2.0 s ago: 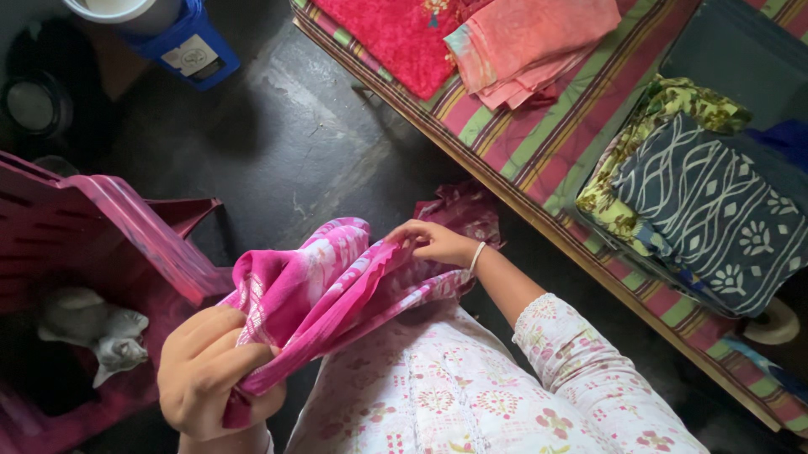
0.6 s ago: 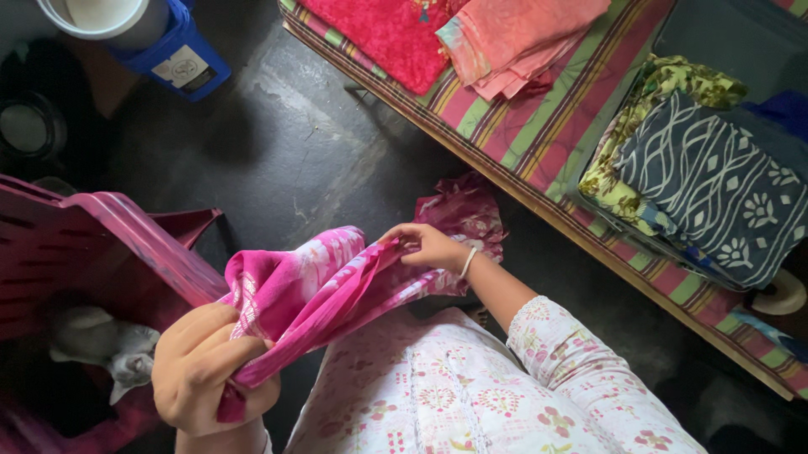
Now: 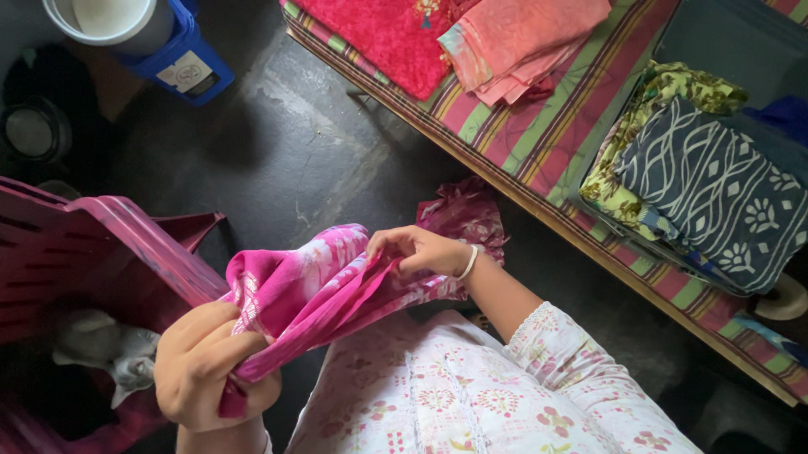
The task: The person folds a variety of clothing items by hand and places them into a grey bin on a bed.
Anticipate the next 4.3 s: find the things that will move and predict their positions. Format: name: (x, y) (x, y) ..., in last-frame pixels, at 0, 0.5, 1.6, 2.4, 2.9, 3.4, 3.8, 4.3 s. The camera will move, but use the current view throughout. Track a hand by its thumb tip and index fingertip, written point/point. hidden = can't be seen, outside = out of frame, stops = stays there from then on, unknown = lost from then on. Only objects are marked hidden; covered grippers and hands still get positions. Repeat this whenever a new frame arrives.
pink and white patterned cloth: (338, 290) (340, 291) (333, 287) (342, 292) (446, 235) (480, 234) (474, 242) (467, 256)
left hand: (262, 318)/(252, 324) (263, 318)/(257, 322) (237, 329)/(231, 325) (254, 329)/(250, 334) (320, 202)/(335, 208) (402, 98)/(398, 116) (510, 288)/(525, 266) (436, 213)/(453, 202)
right hand: (396, 279)/(372, 265) (395, 275)/(376, 268) (409, 284)/(394, 273) (394, 251)/(383, 247) (613, 181)/(606, 167) (637, 304)/(633, 280) (539, 276)/(538, 267) (506, 337)/(489, 313)

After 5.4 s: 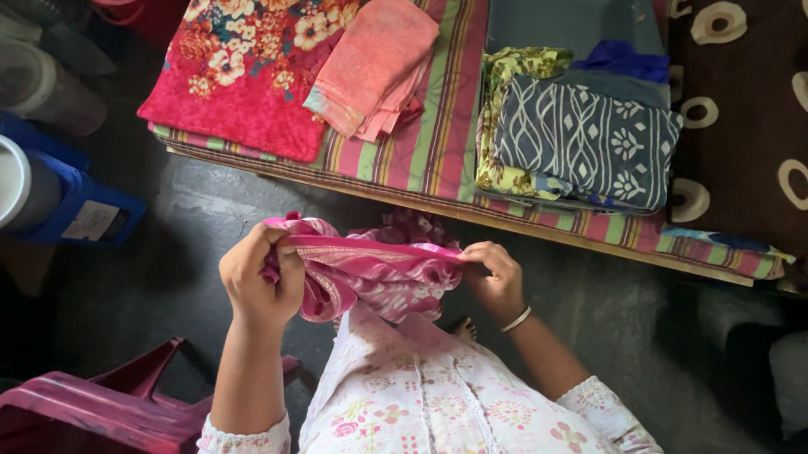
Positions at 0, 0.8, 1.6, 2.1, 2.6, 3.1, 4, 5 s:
pink and white patterned cloth: (372, 269) (361, 268) (399, 262) (434, 283) (404, 267) (382, 268) (387, 269) (382, 264)
left hand: (286, 241)/(288, 238) (285, 245)/(275, 256) (454, 283)/(456, 255) (406, 239)/(403, 221) (262, 181)/(271, 176) (360, 271)/(365, 249) (362, 259)/(363, 237) (354, 243)/(358, 228)
right hand: (459, 265)/(464, 259) (447, 273)/(440, 264) (470, 269)/(479, 266) (498, 332)/(475, 300) (559, 360)/(537, 354) (407, 272)/(405, 252) (426, 275)/(417, 270) (394, 280)/(397, 266)

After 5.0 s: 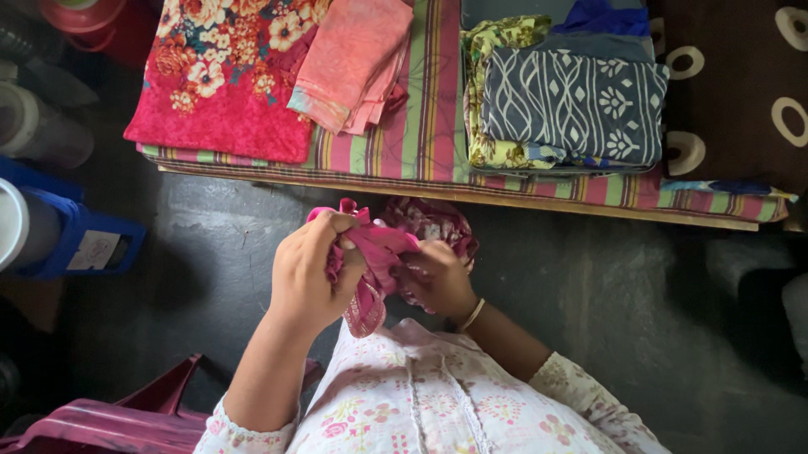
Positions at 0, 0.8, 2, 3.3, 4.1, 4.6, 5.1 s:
pink and white patterned cloth: (383, 259) (382, 269) (424, 263) (423, 259) (406, 259) (382, 256) (366, 255)
left hand: (351, 241)/(352, 226) (309, 225)/(284, 243) (403, 259)/(412, 234) (402, 239)/(406, 218) (386, 274)/(396, 246) (349, 281)/(356, 255) (332, 288)/(338, 258)
right hand: (398, 273)/(399, 259) (473, 254)/(469, 238) (484, 256)/(478, 250) (470, 251)/(467, 241) (417, 239)/(410, 209) (420, 234)/(407, 229) (399, 224)/(392, 213)

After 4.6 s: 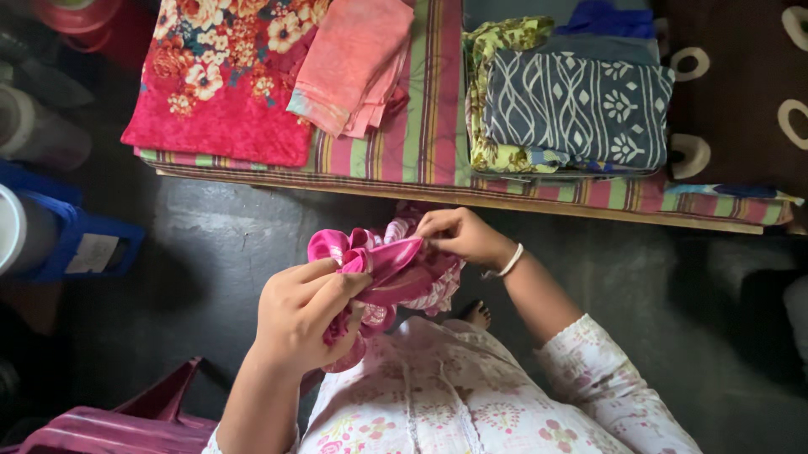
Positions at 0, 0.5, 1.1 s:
pink and white patterned cloth: (389, 274) (374, 274) (357, 272)
left hand: (357, 306)/(365, 282) (340, 313)/(345, 286) (322, 313)/(328, 283)
right hand: (427, 246)/(414, 241) (405, 238)/(398, 227) (393, 267)/(387, 253)

